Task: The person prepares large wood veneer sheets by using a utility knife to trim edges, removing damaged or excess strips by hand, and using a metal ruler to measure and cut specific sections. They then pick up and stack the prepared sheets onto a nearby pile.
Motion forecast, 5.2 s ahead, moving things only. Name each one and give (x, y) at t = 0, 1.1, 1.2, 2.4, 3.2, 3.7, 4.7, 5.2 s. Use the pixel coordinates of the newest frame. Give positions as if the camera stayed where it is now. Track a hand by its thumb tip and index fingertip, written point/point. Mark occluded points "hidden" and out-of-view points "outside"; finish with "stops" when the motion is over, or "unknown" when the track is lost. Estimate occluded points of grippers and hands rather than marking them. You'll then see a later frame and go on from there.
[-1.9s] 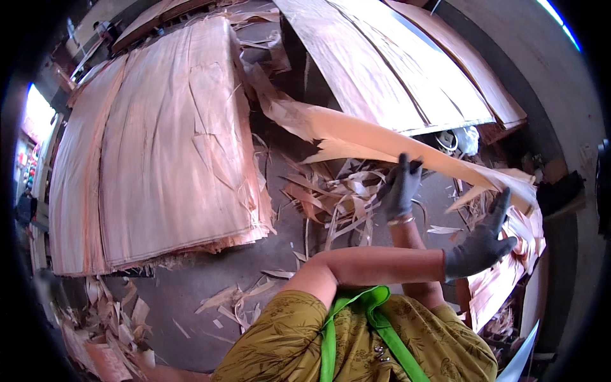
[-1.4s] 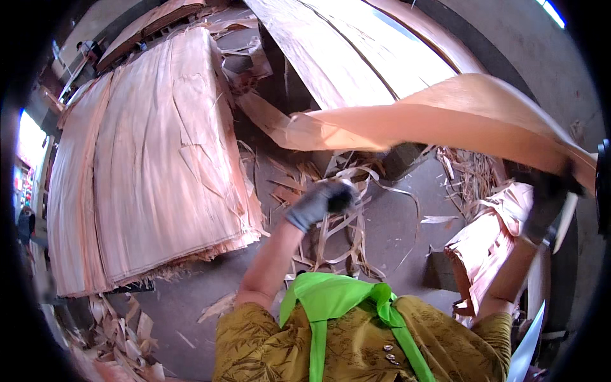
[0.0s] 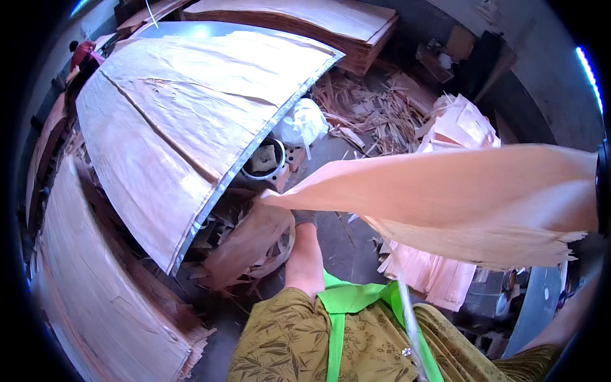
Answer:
long pale veneer strip: (430, 196) (378, 50) (379, 50) (303, 33) (228, 65) (184, 57) (169, 34) (169, 34)
black utility knife: hidden hidden hidden (355, 1) outside (199, 3) outside hidden
left hand: (294, 187)/(306, 181) (287, 145)/(280, 140) (287, 143)/(278, 139) outside (226, 31)/(217, 39) (235, 32)/(230, 40) (202, 7)/(200, 10) (183, 14)/(183, 16)
right hand: (560, 210)/(554, 206) outside outside outside outside outside/(187, 3) (232, 1)/(232, 2) (187, 13)/(187, 14)

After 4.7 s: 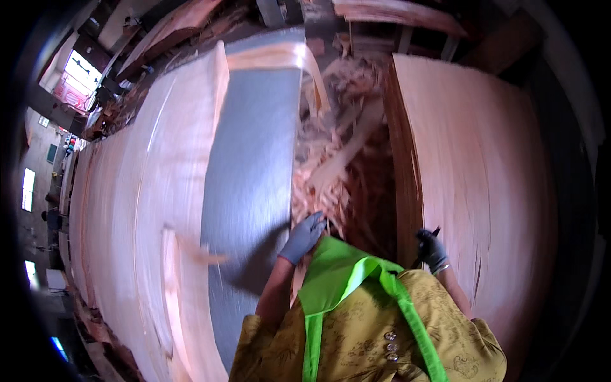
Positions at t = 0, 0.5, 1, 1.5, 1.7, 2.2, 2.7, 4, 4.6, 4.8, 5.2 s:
wide cracked veneer piece: (277, 57) (277, 57) (277, 57) (281, 48) (277, 45) (243, 89) (232, 81) (232, 40) (244, 61) (247, 68) (242, 65)
black utility knife: (431, 240) hidden hidden hidden hidden hidden (277, 58) (250, 28) (271, 38) (276, 42) (279, 42)
left hand: (320, 226)/(317, 216) (298, 154)/(301, 151) (323, 88)/(308, 92) (315, 86)/(313, 87) (296, 87)/(292, 88) (222, 118)/(218, 116) (263, 108)/(234, 103) (216, 101)/(215, 107) (218, 143)/(216, 147) (222, 151)/(219, 156) (271, 67)/(260, 64)
right hand: (421, 230)/(419, 230) (348, 105)/(350, 102) (309, 64)/(310, 59) (319, 60)/(319, 63) (318, 68)/(319, 71) (297, 88)/(298, 93) (270, 60)/(268, 63) (237, 30)/(237, 34) (257, 29)/(258, 35) (265, 34)/(263, 39) (262, 40)/(261, 43)

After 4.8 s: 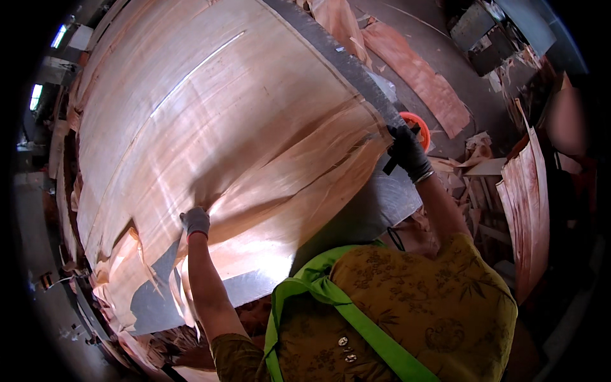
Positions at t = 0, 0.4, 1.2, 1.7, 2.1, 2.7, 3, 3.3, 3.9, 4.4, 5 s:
wide cracked veneer piece: (286, 199) (275, 205) (267, 201) (273, 221) (274, 223) (266, 225) (277, 218) (265, 228) (278, 218) (279, 214) (209, 262)
black utility knife: (392, 163) (394, 173) (373, 174) hidden hidden hidden (354, 162) (356, 161) (355, 162) (379, 99) hidden
left hand: (206, 215)/(201, 212) (317, 225)/(312, 204) (288, 214)/(289, 202) (247, 240)/(226, 232) (239, 238)/(222, 232) (195, 225)/(187, 215) (199, 249)/(193, 236) (168, 261)/(164, 254) (237, 233)/(218, 215) (240, 232)/(223, 215) (241, 231)/(224, 213)
right hand: (403, 126)/(392, 127) (384, 136)/(381, 132) (361, 145)/(357, 142) (411, 180)/(411, 177) (412, 174)/(413, 172) (327, 175)/(321, 161) (332, 174)/(328, 156) (334, 173)/(329, 154) (331, 172)/(323, 156) (365, 107)/(370, 99) (370, 100)/(374, 99)

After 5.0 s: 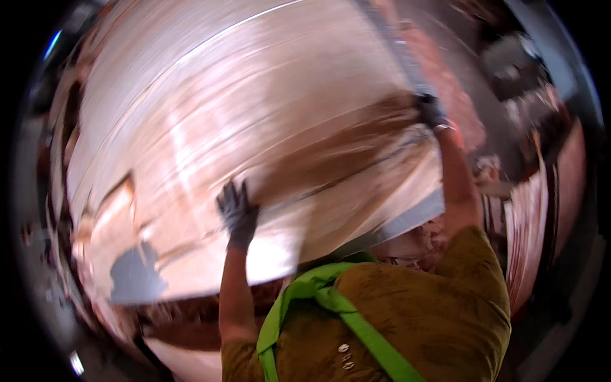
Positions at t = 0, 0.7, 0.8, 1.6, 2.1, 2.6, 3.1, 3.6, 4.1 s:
long pale veneer strip: (103, 212) (103, 212) (103, 212) (96, 226) (94, 227) (76, 257) (95, 260) (115, 257) (112, 257)
black utility knife: hidden hidden hidden (142, 195) (144, 197) (104, 243) (145, 273) (165, 294) hidden
left hand: (257, 207)/(243, 182) (205, 248)/(184, 243) (206, 245)/(186, 240) (201, 335)/(193, 332) (150, 306)/(146, 301) (101, 268)/(109, 260) (96, 259)/(94, 253) (103, 271)/(106, 268) (108, 269)/(108, 266)
right hand: (414, 97)/(416, 97) (408, 97)/(416, 95) (367, 121)/(371, 113) (136, 197)/(142, 197) (132, 180)/(135, 183) (106, 243)/(102, 238) (132, 264)/(134, 254) (164, 282)/(163, 279) (185, 267)/(189, 263)

